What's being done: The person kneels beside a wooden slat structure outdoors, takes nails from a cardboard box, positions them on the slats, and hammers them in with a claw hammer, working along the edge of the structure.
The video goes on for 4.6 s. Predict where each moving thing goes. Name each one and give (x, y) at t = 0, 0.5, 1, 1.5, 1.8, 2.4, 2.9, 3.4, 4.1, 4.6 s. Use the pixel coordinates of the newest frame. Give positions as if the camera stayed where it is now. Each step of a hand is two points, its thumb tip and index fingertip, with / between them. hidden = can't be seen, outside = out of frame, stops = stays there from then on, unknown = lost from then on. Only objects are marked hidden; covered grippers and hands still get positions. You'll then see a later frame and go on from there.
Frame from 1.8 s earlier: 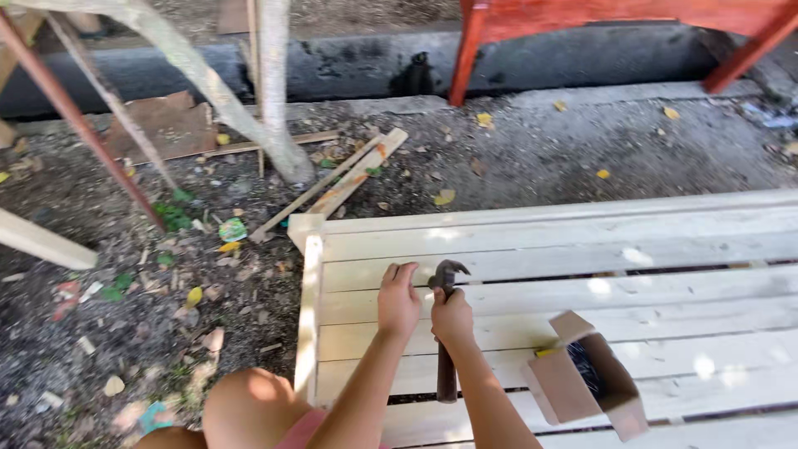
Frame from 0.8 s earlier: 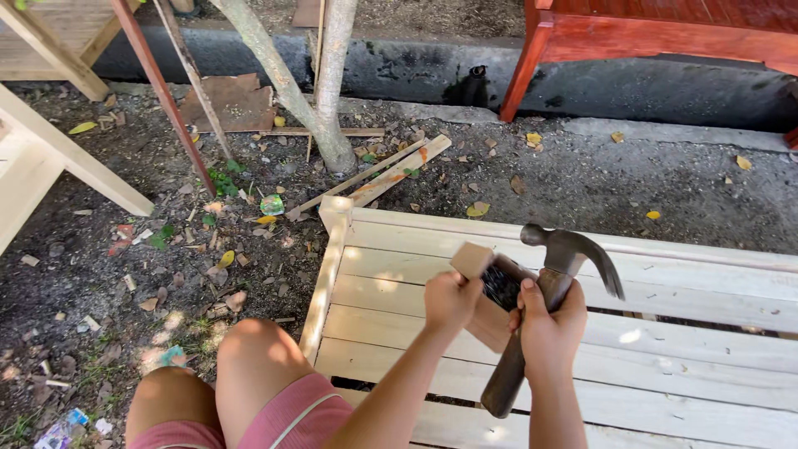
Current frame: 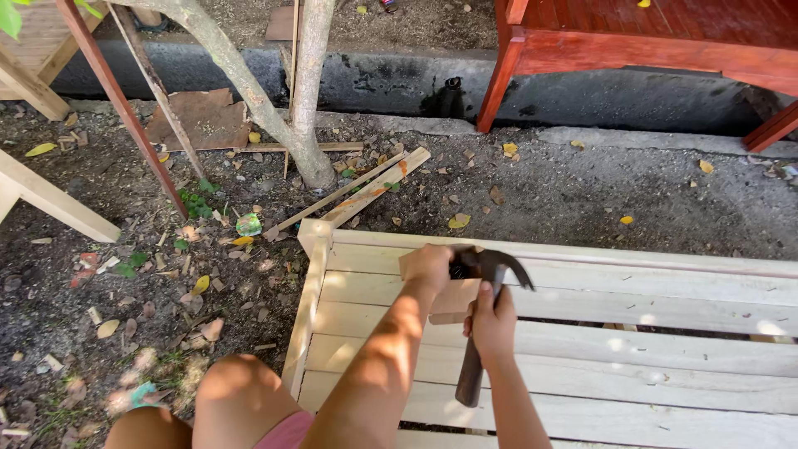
claw hammer: (485, 306) (476, 316) (478, 315) (477, 314) (478, 309) (453, 281) (244, 233) (208, 209) (357, 244) (402, 322)
small metal nail: hidden hidden hidden hidden hidden hidden (169, 214) (176, 214) (301, 235) hidden
left hand: (446, 260)/(446, 263) (448, 265)/(450, 265) (450, 264)/(452, 263) (452, 263)/(453, 261) (444, 263)/(452, 262) (400, 238)/(396, 235) (175, 204)/(169, 200) (168, 204)/(168, 205) (313, 230)/(312, 233) (344, 285)/(339, 282)
right hand: (484, 282)/(480, 296) (469, 297)/(470, 306) (470, 296)/(473, 306) (471, 296)/(473, 305) (470, 289)/(479, 293) (447, 260)/(455, 266) (211, 223)/(227, 217) (177, 212)/(191, 199) (337, 237)/(350, 239) (389, 310)/(399, 316)

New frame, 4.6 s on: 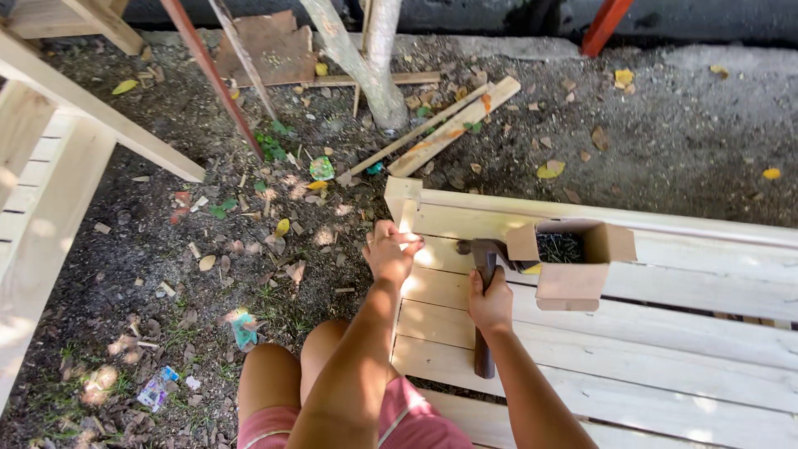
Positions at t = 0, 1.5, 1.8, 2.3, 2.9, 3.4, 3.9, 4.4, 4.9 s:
claw hammer: (486, 287) (469, 290) (470, 290) (470, 290) (477, 288) (455, 281) (461, 286) (463, 287) (454, 286)
left hand: (424, 243)/(418, 239) (411, 258)/(413, 257) (406, 262)/(411, 261) (406, 268)/(409, 266) (418, 261)/(417, 262) (415, 257)/(417, 255) (412, 261)/(418, 259) (419, 263)/(394, 246) (417, 266)/(401, 251)
right hand: (472, 273)/(482, 279) (457, 280)/(474, 275) (457, 282)/(475, 277) (459, 282)/(477, 277) (462, 275)/(480, 277) (438, 269)/(451, 266) (447, 276)/(461, 276) (449, 283)/(461, 284) (442, 267)/(447, 276)

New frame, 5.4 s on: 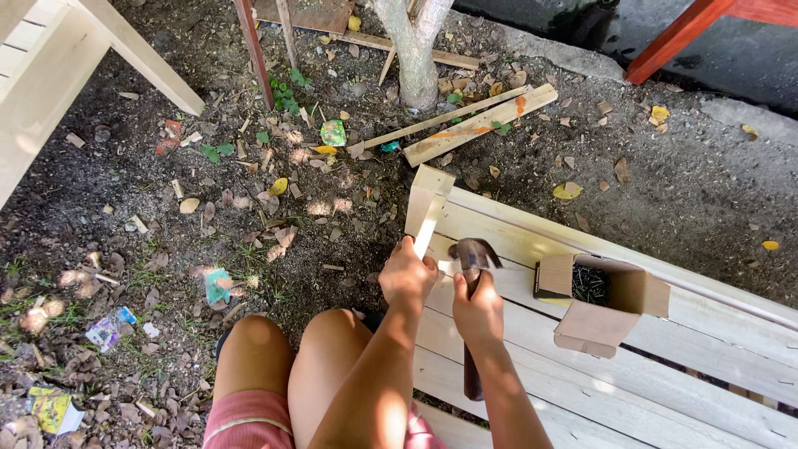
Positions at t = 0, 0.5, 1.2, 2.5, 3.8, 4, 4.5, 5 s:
claw hammer: (473, 293) (473, 286) (470, 284) (475, 281) (505, 340) (508, 338) (507, 305) (508, 332)
left hand: (424, 260)/(411, 253) (429, 253)/(413, 254) (432, 248)/(411, 253) (426, 258)/(413, 253) (435, 280)/(424, 267) (438, 283)/(425, 267) (422, 307)/(407, 267) (412, 314)/(394, 257)
right hand: (459, 273)/(472, 278) (458, 273)/(472, 272) (456, 272)/(471, 262) (454, 271)/(463, 272) (490, 327)/(500, 341) (489, 330)/(501, 335) (491, 297)/(510, 306) (494, 322)/(512, 322)

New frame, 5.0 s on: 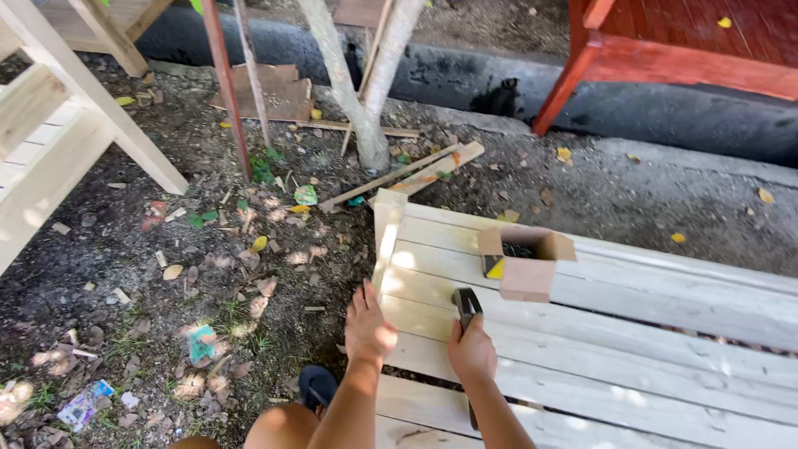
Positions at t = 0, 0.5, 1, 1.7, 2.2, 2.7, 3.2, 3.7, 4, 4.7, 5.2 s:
claw hammer: (470, 332) (490, 350) (487, 364) (490, 357) (492, 353) (491, 356) (492, 356) (495, 356) (501, 356) (430, 321) (425, 320)
small metal nail: hidden hidden hidden (506, 241) (378, 276) hidden hidden hidden hidden hidden hidden
left hand: (385, 328)/(363, 278) (531, 247)/(536, 241) (524, 252)/(519, 256) (510, 243)/(513, 241) (383, 277)/(381, 275) (381, 292)/(383, 290) (383, 291)/(385, 290) (383, 291)/(386, 291) (390, 287)/(392, 291) (397, 288)/(395, 292) (394, 286)/(390, 286)
right hand: (456, 324)/(473, 324) (471, 346)/(490, 351) (476, 353)/(483, 365) (480, 343)/(492, 350) (480, 339)/(494, 347) (481, 342)/(501, 347) (481, 343)/(498, 350) (484, 343)/(501, 350) (488, 343)/(503, 351) (416, 308)/(430, 315) (412, 307)/(425, 314)

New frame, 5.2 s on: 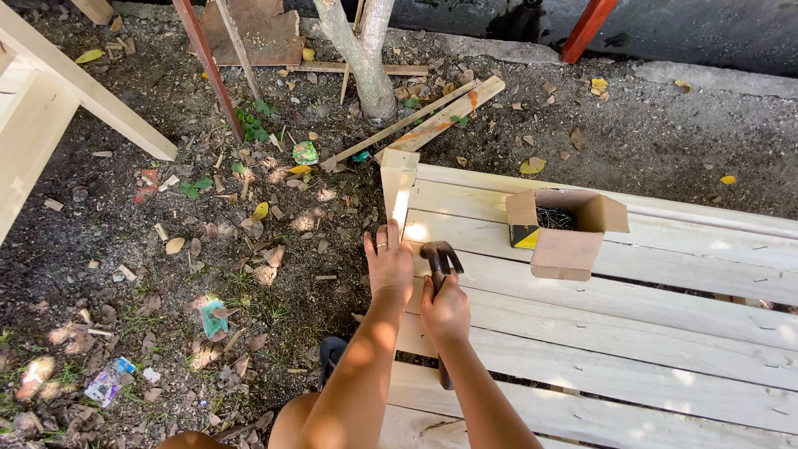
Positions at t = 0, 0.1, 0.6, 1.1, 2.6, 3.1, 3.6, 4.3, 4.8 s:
left hand: (406, 253)/(402, 252) (405, 256)/(402, 259) (404, 254)/(403, 257) (408, 263)/(404, 263) (401, 260)/(404, 258) (412, 260)/(406, 259) (400, 269)/(379, 238) (390, 263)/(387, 273) (391, 261)/(387, 267)

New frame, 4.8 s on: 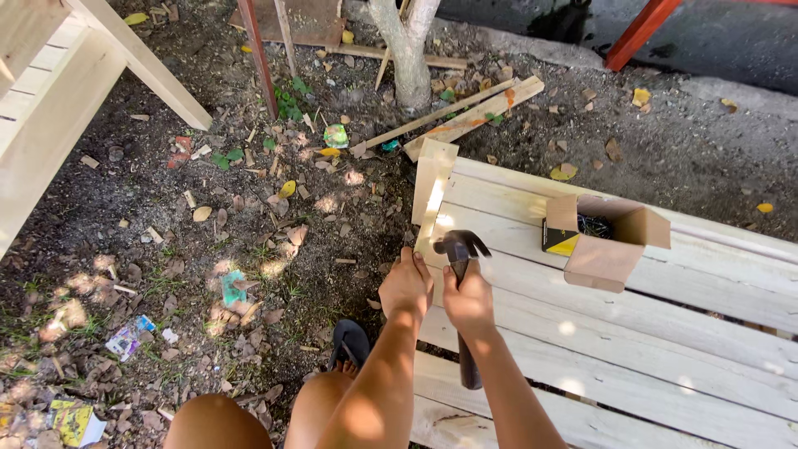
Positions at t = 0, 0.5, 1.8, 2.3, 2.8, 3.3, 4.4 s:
claw hammer: (463, 283) (468, 294) (481, 278) (489, 288) (528, 325) (521, 334) (523, 334)
left hand: (417, 255)/(412, 261) (417, 253)/(413, 262) (419, 252)/(416, 257) (417, 251)/(413, 257) (450, 258)/(451, 234) (588, 223)/(581, 224) (574, 233)/(577, 219)
right hand: (451, 263)/(463, 268) (468, 265)/(463, 277) (464, 263)/(479, 265) (474, 273)/(490, 273) (516, 307)/(532, 314) (509, 321)/(517, 331) (512, 319)/(526, 320)

